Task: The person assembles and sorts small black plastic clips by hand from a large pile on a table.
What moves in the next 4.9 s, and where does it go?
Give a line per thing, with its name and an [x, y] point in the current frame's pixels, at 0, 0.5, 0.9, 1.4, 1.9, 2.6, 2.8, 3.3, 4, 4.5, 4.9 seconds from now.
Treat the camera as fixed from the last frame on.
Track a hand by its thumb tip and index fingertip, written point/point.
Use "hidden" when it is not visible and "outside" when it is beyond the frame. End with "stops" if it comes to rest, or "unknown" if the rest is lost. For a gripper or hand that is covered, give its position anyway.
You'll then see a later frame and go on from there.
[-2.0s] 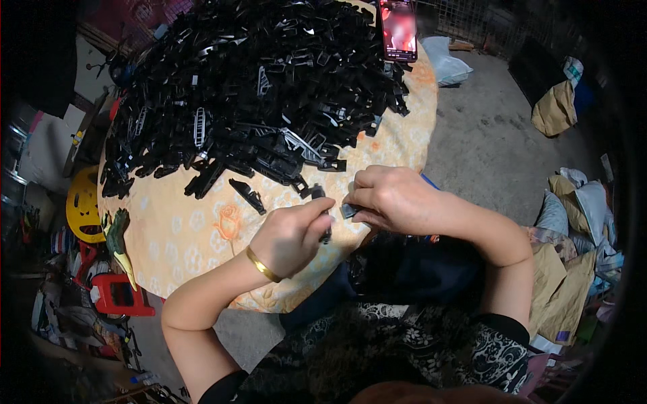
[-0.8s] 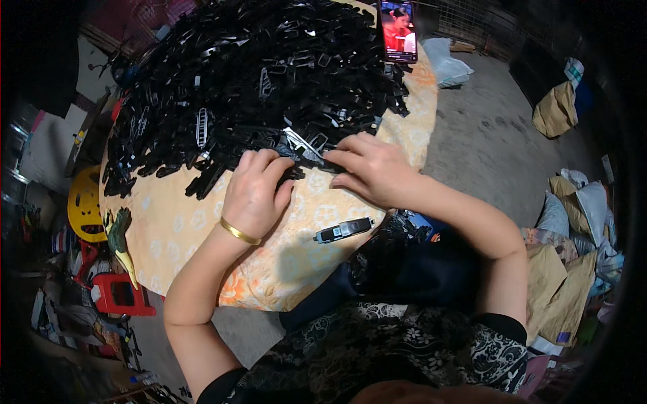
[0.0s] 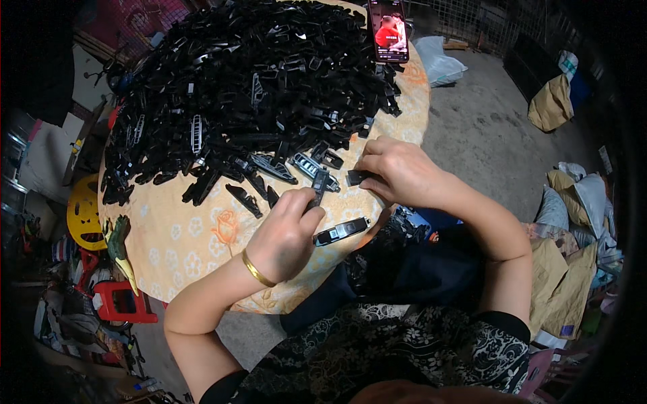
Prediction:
black plastic clip: [318, 187] [328, 203] [327, 207] [330, 205] hidden hidden hidden hidden hidden hidden hidden
black plastic clip: [273, 168] [273, 168] [273, 168] [273, 168] [290, 176] [330, 207] [321, 206] [321, 218] [334, 206] [339, 222] [339, 222]
black plastic clip: [314, 171] [314, 171] [314, 171] [314, 171] [314, 171] [314, 171] [314, 171] [314, 171] [314, 171] [303, 177] [314, 194]
left hand: [308, 225]/[321, 211] [315, 216]/[312, 204] [313, 218]/[313, 210] [315, 215]/[314, 209] [292, 187]/[290, 172] [321, 222]/[321, 210] [309, 216]/[306, 202] [312, 218]/[324, 197] [324, 218]/[317, 205] [302, 183]/[305, 158] [304, 202]/[306, 182]
right hand: [366, 187]/[364, 172] [346, 199]/[340, 182] [352, 212]/[343, 196] [357, 208]/[354, 190] [345, 175]/[341, 163] [350, 191]/[348, 185] [367, 203]/[360, 189] [361, 227]/[353, 211] [363, 212]/[367, 198] [329, 171]/[319, 151] [333, 167]/[323, 156]

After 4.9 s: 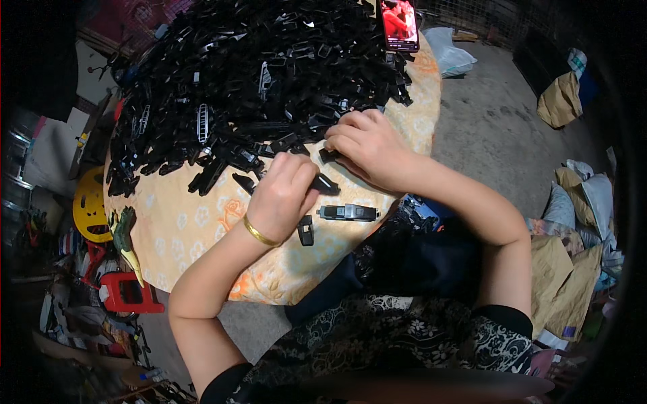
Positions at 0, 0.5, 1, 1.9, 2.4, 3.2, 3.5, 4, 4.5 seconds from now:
black plastic clip: [322, 183] [329, 168] [329, 187] hidden hidden hidden hidden hidden hidden
black plastic clip: [244, 183] [244, 183] [244, 183] [294, 191] [337, 211] [332, 204] [346, 228] stops
small black clip lever: [305, 230] [305, 230] [305, 230] [315, 221] [353, 195] [341, 202] hidden hidden hidden
black plastic clip: hidden hidden hidden hidden [271, 170] [271, 170] [283, 174] [333, 192] [311, 190]
left hand: [311, 192]/[314, 171] [328, 198]/[334, 178] [321, 198]/[311, 189] [295, 201]/[285, 187] [333, 225]/[328, 219] [333, 216]/[322, 206] [287, 186]/[283, 168] [318, 205]/[315, 195] [314, 199]/[313, 181]
right hand: [341, 156]/[331, 145] [368, 177]/[360, 157] [361, 190]/[354, 172] [337, 220]/[317, 211] [358, 208]/[351, 190] [356, 211]/[347, 191] [348, 165]/[344, 147] [355, 158]/[344, 148] [372, 174]/[361, 161]

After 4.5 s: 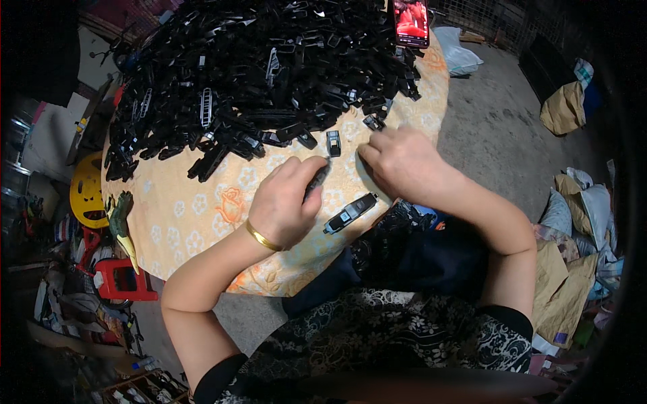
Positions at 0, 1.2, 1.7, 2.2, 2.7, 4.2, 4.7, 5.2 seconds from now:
black plastic clip: [316, 180] [330, 180] [344, 206] stops
black plastic clip: hidden hidden [266, 149] [325, 181] [326, 179] [343, 217] stops
black plastic clip: hidden hidden hidden hidden hidden [286, 156] [327, 171] [330, 175]
left hand: [319, 188]/[319, 171] [331, 190]/[321, 180] [259, 154]/[262, 138] [321, 191]/[316, 175] [315, 189]/[309, 176] [305, 168]/[277, 157] [314, 183]/[315, 165] [316, 191]/[310, 177]
right hand: [378, 166]/[368, 153] [346, 189]/[341, 172] [335, 156]/[328, 137] [353, 172]/[340, 169] [348, 169]/[340, 155] [334, 152]/[332, 143] [358, 159]/[353, 140] [359, 180]/[351, 162]

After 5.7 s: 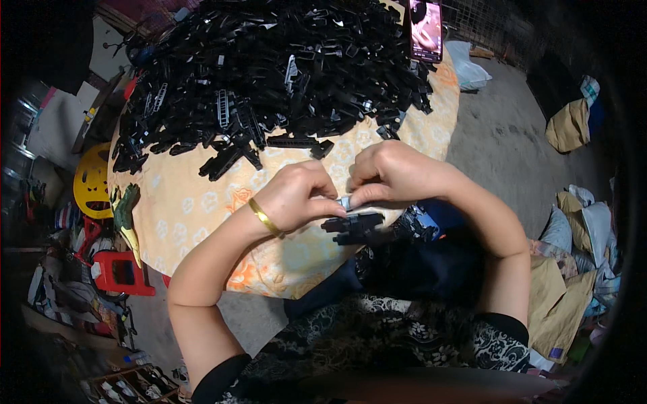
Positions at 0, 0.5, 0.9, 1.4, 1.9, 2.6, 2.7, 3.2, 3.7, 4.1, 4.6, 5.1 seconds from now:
black plastic clip: [291, 141] [309, 157] [340, 182] [331, 173] [335, 181] [343, 200] stops
black plastic clip: hidden hidden hidden hidden hidden [293, 154] [308, 151] [311, 157] [330, 175] [321, 177] [331, 181] [347, 191]
black plastic clip: hidden hidden hidden hidden hidden hidden hidden hidden hidden [308, 156] [308, 156] [333, 164]
left hand: [333, 203]/[326, 190] [300, 165]/[295, 156] [316, 190]/[340, 176] [325, 185]/[318, 168] [329, 198]/[317, 178] [290, 172]/[268, 157] [309, 167]/[293, 150] [305, 171]/[302, 154] [314, 170]/[322, 162] [306, 191]/[301, 173] [326, 195]/[318, 182] [316, 172]/[313, 159]
right hand: [356, 194]/[353, 180] [347, 164]/[346, 151] [369, 164]/[368, 150] [356, 170]/[352, 156] [346, 190]/[343, 175] [357, 165]/[350, 150] [347, 172]/[337, 162] [354, 178]/[348, 159] [356, 172]/[352, 155] [351, 173]/[347, 157] [346, 190]/[341, 176] [376, 131]/[371, 117]

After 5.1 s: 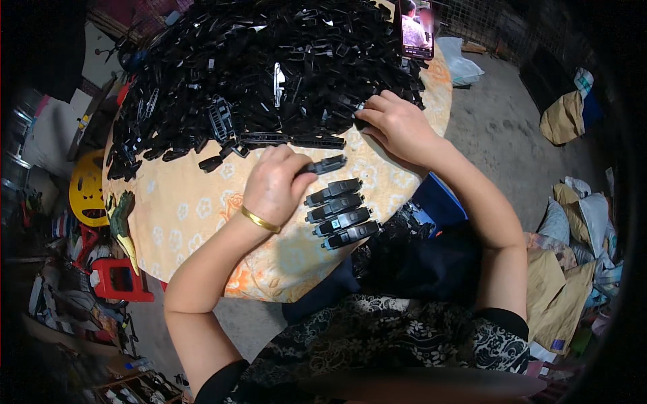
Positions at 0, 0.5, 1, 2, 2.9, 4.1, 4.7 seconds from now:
black plastic clip: [326, 165] [336, 172] [332, 171] [351, 208] stops
black plastic clip: [318, 141] [318, 141] [318, 141] [334, 165] [328, 165] [339, 196] [339, 196]
black plastic clip: hidden hidden hidden [264, 139] [264, 139] [293, 151] [328, 167]
left hand: [309, 174]/[305, 161] [323, 180]/[322, 166] [322, 181]/[318, 167] [318, 178]/[318, 170] [314, 181]/[307, 172] [299, 155]/[290, 125] [315, 178]/[309, 165]
right hand: [368, 130]/[363, 116] [343, 162]/[336, 154] [361, 172]/[353, 154] [389, 131]/[382, 113] [358, 166]/[351, 152] [351, 154]/[347, 138] [356, 168]/[349, 152]

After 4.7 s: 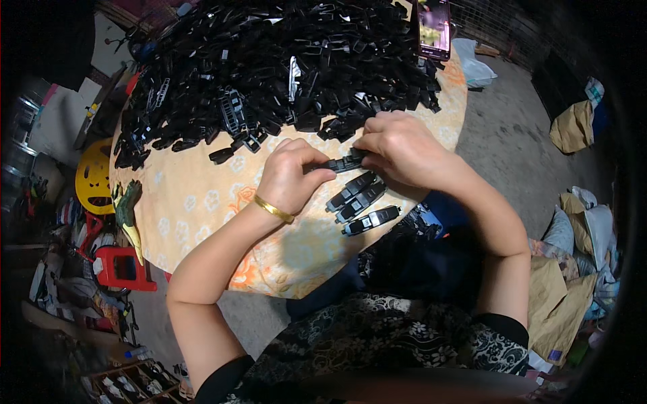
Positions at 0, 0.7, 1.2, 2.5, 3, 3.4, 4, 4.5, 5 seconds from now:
black plastic clip: [342, 164] [359, 206] stops
black plastic clip: hidden hidden [272, 123] [345, 175] [345, 175] [350, 189] stops
black plastic clip: hidden hidden hidden hidden hidden hidden [300, 144] [319, 144] [340, 163]
left hand: [328, 174]/[322, 161] [289, 119]/[276, 86] [279, 126]/[274, 106] [335, 184]/[334, 169] [330, 186]/[326, 172] [313, 160]/[308, 146] [334, 173]/[333, 157] [325, 172]/[322, 159] [327, 174]/[321, 161]
right hand: [370, 166]/[363, 150] [346, 145]/[336, 125] [363, 141]/[365, 139] [372, 167]/[371, 151] [376, 181]/[367, 164] [368, 167]/[368, 149] [384, 148]/[375, 136] [384, 166]/[380, 149] [367, 165]/[362, 147]

